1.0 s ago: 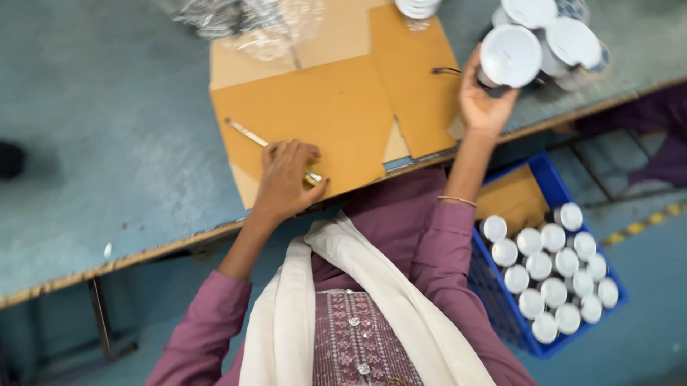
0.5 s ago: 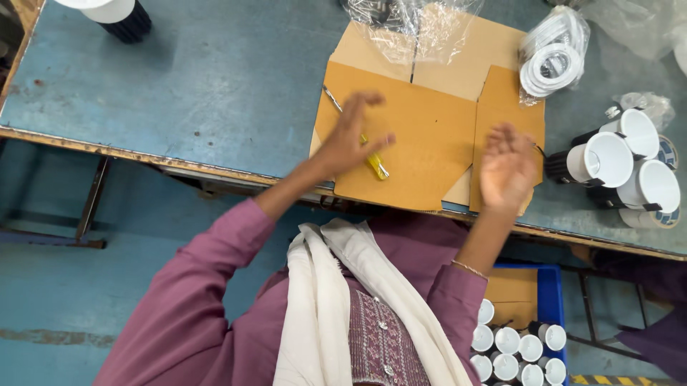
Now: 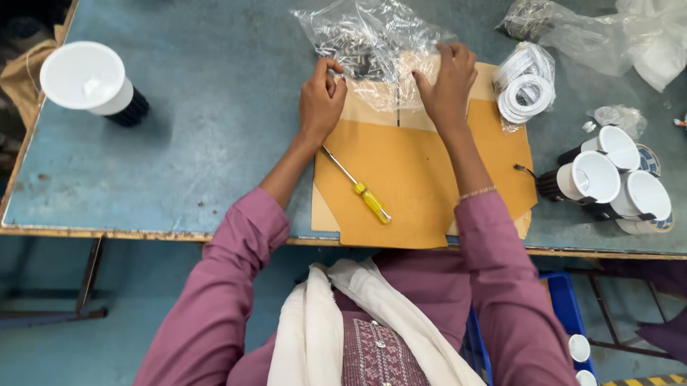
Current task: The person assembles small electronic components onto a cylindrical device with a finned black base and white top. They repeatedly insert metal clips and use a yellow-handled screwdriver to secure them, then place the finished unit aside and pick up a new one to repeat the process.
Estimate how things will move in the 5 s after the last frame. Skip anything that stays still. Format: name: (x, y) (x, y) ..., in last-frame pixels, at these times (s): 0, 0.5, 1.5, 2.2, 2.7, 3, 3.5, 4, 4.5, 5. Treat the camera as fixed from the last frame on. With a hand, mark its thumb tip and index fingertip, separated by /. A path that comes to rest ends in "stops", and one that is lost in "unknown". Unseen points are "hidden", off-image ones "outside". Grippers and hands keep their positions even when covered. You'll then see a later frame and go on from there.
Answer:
yellow-handled screwdriver: (359, 188) (359, 188) (359, 188) (359, 188) (359, 188) (359, 188) (365, 201) (546, 140) (574, 61) (557, 28)
clear plastic bag of metal clips: (370, 48) (352, 52) (371, 55) (377, 81) (387, 91) (388, 95) (387, 98) (385, 87) (386, 71) (390, 71)
bunch of metal spring clips: hidden hidden hidden (440, 140) (432, 155) (441, 157) stops
plastic bag of white rings: (525, 86) (525, 86) (525, 86) (525, 86) (525, 86) (525, 86) (525, 86) (525, 86) (536, 79) (503, 64)
left hand: (341, 80)/(337, 72) (353, 76)/(332, 45) (346, 84)/(341, 61) (354, 95)/(349, 74) (367, 111)/(360, 85) (367, 112)/(361, 84) (366, 113)/(359, 85) (370, 111)/(362, 83) (376, 106)/(370, 81) (378, 104)/(372, 81)
right hand: (417, 73)/(435, 51) (347, 67)/(336, 64) (368, 67)/(374, 49) (432, 145)/(433, 144) (451, 174)/(434, 148) (386, 200)/(390, 188) (366, 217)/(372, 203) (560, 144)/(546, 149) (559, 62)/(576, 55) (539, 36)/(545, 36)

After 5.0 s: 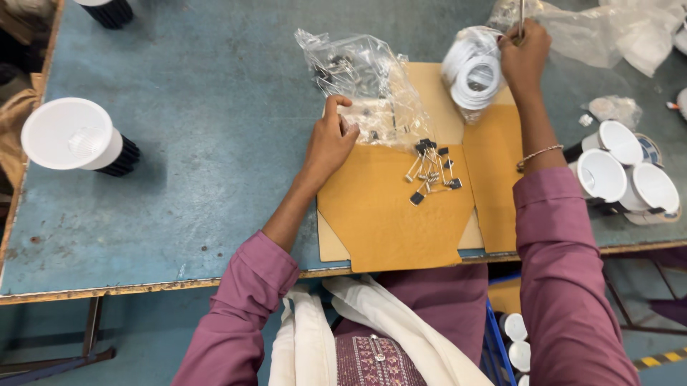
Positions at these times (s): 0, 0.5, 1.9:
yellow-handled screwdriver: (521, 30) (405, 14) (465, 148)
clear plastic bag of metal clips: (363, 88) (352, 94) (347, 93)
plastic bag of white rings: (473, 71) (380, 45) (373, 47)
left hand: (355, 126)/(345, 104) (344, 131)/(333, 105) (112, 170)/(29, 197)
right hand: (504, 39)/(510, 39) (401, 16)/(406, 14) (460, 157)/(467, 146)

